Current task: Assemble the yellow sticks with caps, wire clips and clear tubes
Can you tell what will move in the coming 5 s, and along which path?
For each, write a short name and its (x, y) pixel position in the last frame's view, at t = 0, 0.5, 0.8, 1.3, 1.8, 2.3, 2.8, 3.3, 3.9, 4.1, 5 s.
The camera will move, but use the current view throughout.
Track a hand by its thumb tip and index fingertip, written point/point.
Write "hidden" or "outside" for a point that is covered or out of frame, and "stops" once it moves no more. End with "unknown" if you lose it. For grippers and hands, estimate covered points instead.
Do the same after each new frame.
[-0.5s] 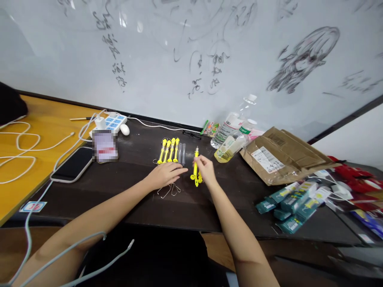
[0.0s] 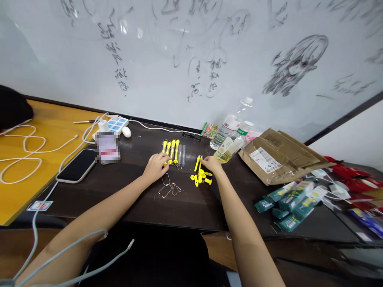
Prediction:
yellow stick assembly with caps: (164, 149) (164, 149) (161, 154) (161, 154) (156, 149) (177, 155) (176, 166) (173, 170) stops
bare yellow stick: (199, 165) (186, 160) (190, 156) stops
bare yellow stick: (197, 163) (184, 160) (187, 156) stops
yellow cap: (165, 143) (165, 143) (163, 146) (164, 145) (159, 142) (191, 150) (187, 167) (183, 169) stops
left hand: (205, 159)/(209, 156) (199, 157)/(201, 155) (198, 157)/(199, 152) (199, 156)/(196, 150) (190, 149)/(190, 144) (197, 152)/(202, 151) (206, 160)/(208, 155) (212, 169)/(219, 160) stops
right hand: (236, 156)/(239, 160) (226, 150)/(227, 152) (230, 153)/(230, 155) (230, 157)/(228, 159) (228, 158)/(226, 160) (233, 154)/(230, 149) (217, 165)/(219, 162) (224, 158)/(224, 163) (221, 161)/(222, 166) (221, 163)/(221, 165) (221, 162)/(224, 168)

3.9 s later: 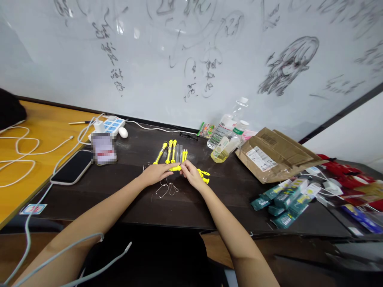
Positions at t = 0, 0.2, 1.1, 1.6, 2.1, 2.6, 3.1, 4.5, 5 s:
yellow cap: (178, 168) (177, 168) (178, 169) (180, 168) (179, 168) (178, 169) (178, 168) (184, 165) (185, 166)
right hand: (218, 161)/(219, 165) (218, 162)/(218, 164) (219, 161)/(221, 168) (219, 161)/(219, 163) (219, 161)/(220, 167) (218, 161)/(220, 168) (218, 162)/(219, 166) (225, 157)/(226, 162) (226, 156)/(229, 164)

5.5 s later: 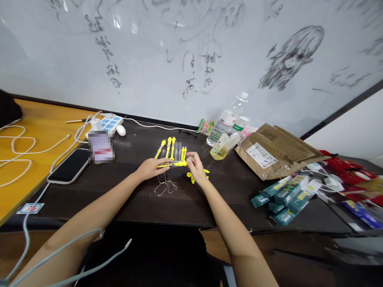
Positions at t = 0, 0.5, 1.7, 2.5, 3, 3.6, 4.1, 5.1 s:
right hand: (224, 154)/(223, 151) (224, 154)/(223, 154) (224, 164)/(224, 163) (224, 163)/(226, 165) (222, 158)/(221, 156) (220, 159)/(221, 156) (217, 159)/(219, 161) (214, 157)/(215, 161)

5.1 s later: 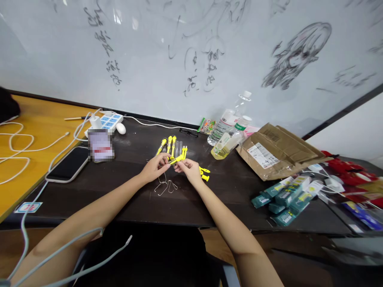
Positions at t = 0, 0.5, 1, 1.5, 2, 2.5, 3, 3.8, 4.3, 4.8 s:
yellow stick assembly with caps: (170, 163) (169, 164) (169, 165) (169, 167) (166, 166) (167, 169) (167, 170) (167, 174) (166, 173) (162, 176)
yellow cap: (180, 158) (178, 159) (178, 161) (178, 161) (176, 160) (178, 164) (179, 165) (180, 171) (179, 170) (178, 175)
left hand: (206, 160)/(208, 152) (209, 164)/(214, 150) (209, 162)/(216, 151) (211, 162)/(217, 151) (210, 160)/(214, 148) (211, 164)/(214, 150) (211, 165)/(215, 152) (211, 169)/(219, 158) (211, 168)/(219, 157) (214, 173)/(219, 163)
right hand: (215, 157)/(215, 161) (214, 158)/(215, 163) (212, 160)/(215, 166) (214, 160)/(214, 166) (217, 157)/(215, 162) (214, 158)/(212, 156) (216, 158)/(212, 158) (219, 162)/(215, 162) (216, 162)/(213, 161) (216, 165)/(212, 166)

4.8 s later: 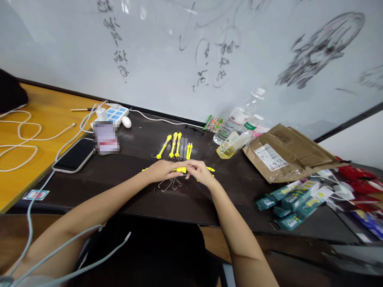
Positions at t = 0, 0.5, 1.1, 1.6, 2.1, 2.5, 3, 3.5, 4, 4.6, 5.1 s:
yellow stick assembly with caps: (167, 170) (167, 167) (166, 169) (166, 169) (167, 169) (168, 171) (166, 169) (166, 169) (167, 169) (168, 159) (163, 151)
yellow cap: (182, 170) (181, 167) (181, 166) (180, 169) (184, 167) (183, 172) (181, 167) (180, 169) (183, 169) (179, 155) (171, 145)
bent wire clip: (165, 185) (165, 185) (165, 185) (165, 185) (165, 185) (165, 185) (165, 185) (165, 185) (165, 185) (165, 185) (172, 195)
left hand: (219, 170)/(224, 160) (217, 167)/(223, 158) (218, 167)/(223, 155) (218, 169)/(223, 159) (219, 166)/(223, 157) (219, 172)/(225, 162) (217, 168)/(221, 158) (216, 168)/(221, 160) (220, 170)/(224, 162) (212, 154)/(215, 142) (205, 146)/(206, 135)
right hand: (221, 162)/(217, 162) (219, 160)/(216, 161) (219, 160)/(214, 159) (219, 162)/(217, 162) (222, 150)/(223, 157) (221, 164)/(219, 163) (218, 161)/(214, 161) (219, 162)/(215, 162) (221, 158)/(216, 157) (212, 164)/(210, 164) (212, 189)/(216, 181)

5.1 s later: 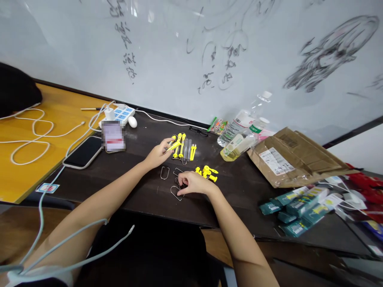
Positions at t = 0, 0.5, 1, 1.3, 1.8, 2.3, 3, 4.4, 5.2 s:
yellow stick assembly with caps: (169, 149) (171, 153) (172, 159) (173, 159) (173, 159) (174, 159) (164, 161) stops
yellow cap: (177, 144) (180, 148) (184, 157) (184, 158) (187, 157) (190, 155) (190, 156) (194, 164) (205, 161)
bent wire clip: (176, 192) (174, 181) stops
left hand: (209, 146)/(211, 136) (211, 150)/(215, 141) (213, 158)/(221, 150) (213, 159)/(221, 151) (213, 159)/(221, 151) (215, 160)/(223, 150) (214, 160)/(216, 153) (216, 162)/(216, 159) (216, 161)/(214, 159)
right hand: (215, 189)/(219, 181) (209, 170)/(213, 170) (227, 155)/(226, 154) (225, 155)/(223, 153) (228, 153)/(227, 153) (231, 151)/(229, 153) (231, 151)/(228, 155) (223, 158)/(222, 157) (237, 160)/(233, 158)

